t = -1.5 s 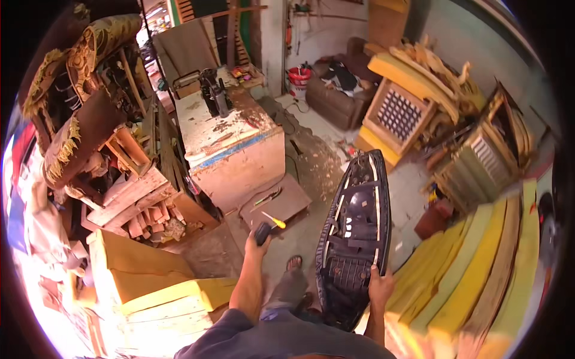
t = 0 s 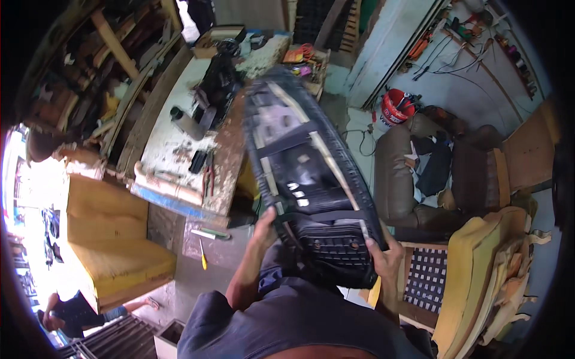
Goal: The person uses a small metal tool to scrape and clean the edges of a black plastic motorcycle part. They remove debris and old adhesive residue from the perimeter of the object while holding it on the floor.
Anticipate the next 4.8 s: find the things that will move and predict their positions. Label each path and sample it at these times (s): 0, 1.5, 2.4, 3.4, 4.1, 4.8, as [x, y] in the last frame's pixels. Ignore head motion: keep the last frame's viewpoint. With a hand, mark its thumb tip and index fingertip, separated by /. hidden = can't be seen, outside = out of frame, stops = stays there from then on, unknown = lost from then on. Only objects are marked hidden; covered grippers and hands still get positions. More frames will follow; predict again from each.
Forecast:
black motorcycle seat: [310, 180] [327, 195] [336, 196] [335, 200] [338, 195] [334, 207]
pink tape measure: [305, 71] [317, 77] [320, 88] stops
left hand: [270, 208]/[286, 204] [365, 216]/[344, 224] [371, 214]/[351, 221] [366, 222]/[346, 224] [368, 219]/[347, 220] [369, 230]/[348, 232]
right hand: [370, 238]/[376, 218] [324, 84]/[322, 85] [328, 89]/[324, 89] [325, 100]/[327, 92] [324, 112]/[322, 107] [306, 109]/[305, 104]

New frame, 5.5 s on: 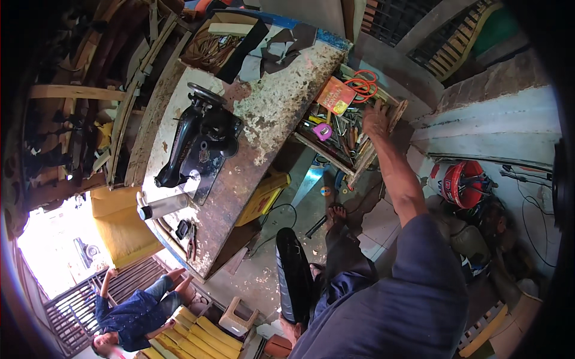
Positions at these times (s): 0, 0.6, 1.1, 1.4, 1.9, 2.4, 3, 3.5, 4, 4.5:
black motorcycle seat: [293, 274] [291, 284] [261, 313] [256, 325] [273, 329] [276, 325] [272, 320] [270, 315] [258, 326] [233, 324]
small metal tool with orange loop handle: hidden [350, 157] [286, 284] [242, 324] [270, 299] [267, 299] [296, 278] [247, 287] [258, 284] [207, 277]
left hand: [300, 322]/[280, 312] [296, 323]/[281, 317] [280, 339]/[268, 335] [273, 338]/[265, 339] [288, 340]/[285, 342] [298, 339]/[293, 340] [293, 332]/[289, 335] [293, 329]/[292, 331] [257, 313]/[251, 314] [237, 300]/[230, 302]
right hand: [367, 111]/[371, 106] [344, 151]/[344, 144] [276, 285]/[283, 280] [245, 328]/[244, 322] [268, 302]/[271, 296] [269, 303]/[269, 296] [296, 283]/[298, 278] [247, 288]/[253, 287] [255, 287]/[259, 282] [205, 281]/[210, 279]

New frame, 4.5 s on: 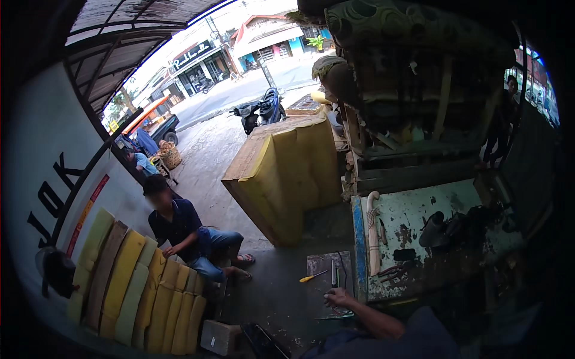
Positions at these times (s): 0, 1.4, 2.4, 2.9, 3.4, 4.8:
black motorcycle seat: [262, 343] [285, 358] [297, 353] stops
small metal tool with orange loop handle: [329, 294] [336, 337] [321, 338] [321, 343] [321, 336] [326, 337]
left hand: [303, 333]/[292, 327] outside outside [280, 358]/[273, 358] [315, 348]/[311, 349] [277, 358]/outside
right hand: [325, 295]/[325, 298] [335, 337]/[338, 339] [317, 339]/[313, 338] [313, 338]/[313, 340] stops

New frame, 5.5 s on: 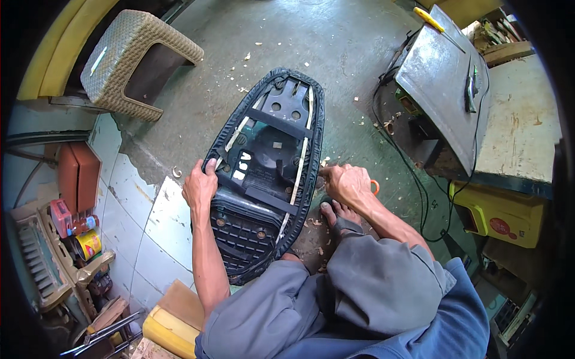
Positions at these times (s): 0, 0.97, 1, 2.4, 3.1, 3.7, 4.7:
small metal tool with orange loop handle: [356, 182] [353, 185] [352, 183] [353, 193] [352, 189] [332, 194] [370, 180]
left hand: [212, 160]/[198, 160] [213, 160]/[198, 160] [213, 160]/[198, 161] [213, 159]/[200, 159] [213, 158]/[200, 160] [218, 169]/[203, 165] [312, 202]/[313, 200]
right hand: [329, 180]/[327, 175] [328, 183]/[326, 181] [327, 183]/[326, 182] [329, 198]/[328, 197] [328, 197]/[327, 195] [326, 194]/[323, 191] [322, 179]/[333, 188]

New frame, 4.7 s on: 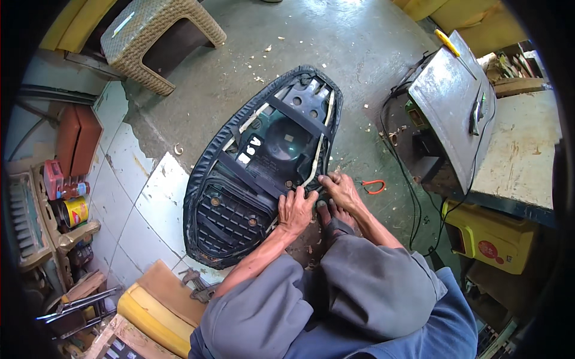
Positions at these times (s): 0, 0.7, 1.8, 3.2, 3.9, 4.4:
black motorcycle seat: [262, 168] [256, 165] [254, 168] [231, 190] stops
left hand: [309, 199]/[310, 197] [287, 209]/[282, 203] [312, 182]/[305, 159] [299, 176]/[301, 160] [268, 174]/[269, 168] [267, 134]/[269, 128]
right hand: [321, 178]/[331, 188] [318, 168]/[324, 177] [332, 145]/[343, 157] [313, 185]/[321, 192] [317, 147]/[320, 145] [303, 136]/[306, 129]

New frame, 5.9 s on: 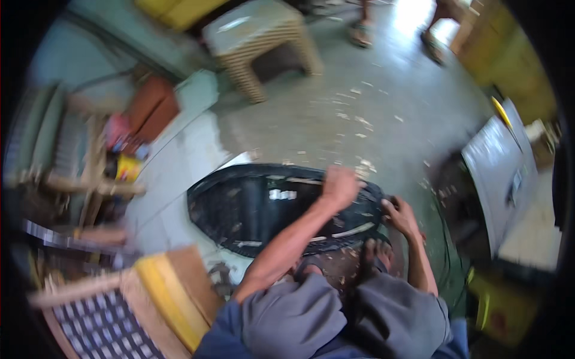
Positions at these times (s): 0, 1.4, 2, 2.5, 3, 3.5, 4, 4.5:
black motorcycle seat: [283, 208] [300, 233] [300, 233] [299, 232] [289, 220] [292, 226] stops
small metal tool with orange loop handle: hidden [399, 250] [415, 262] [407, 264] [388, 254] [422, 241] stops
left hand: [364, 186]/[350, 184] [363, 221]/[352, 210] [362, 219]/[351, 210] [363, 220]/[352, 209] [365, 220]/[358, 208] [365, 218]/[371, 217] [374, 210]/[371, 207] [371, 233]/[376, 217]
right hand: [386, 201]/[387, 205] [386, 244]/[383, 237] [388, 255]/[389, 247] [385, 252]/[383, 246] [383, 246]/[377, 251] [402, 239]/[404, 232] [375, 229]/[384, 232] [381, 237]/[385, 233]

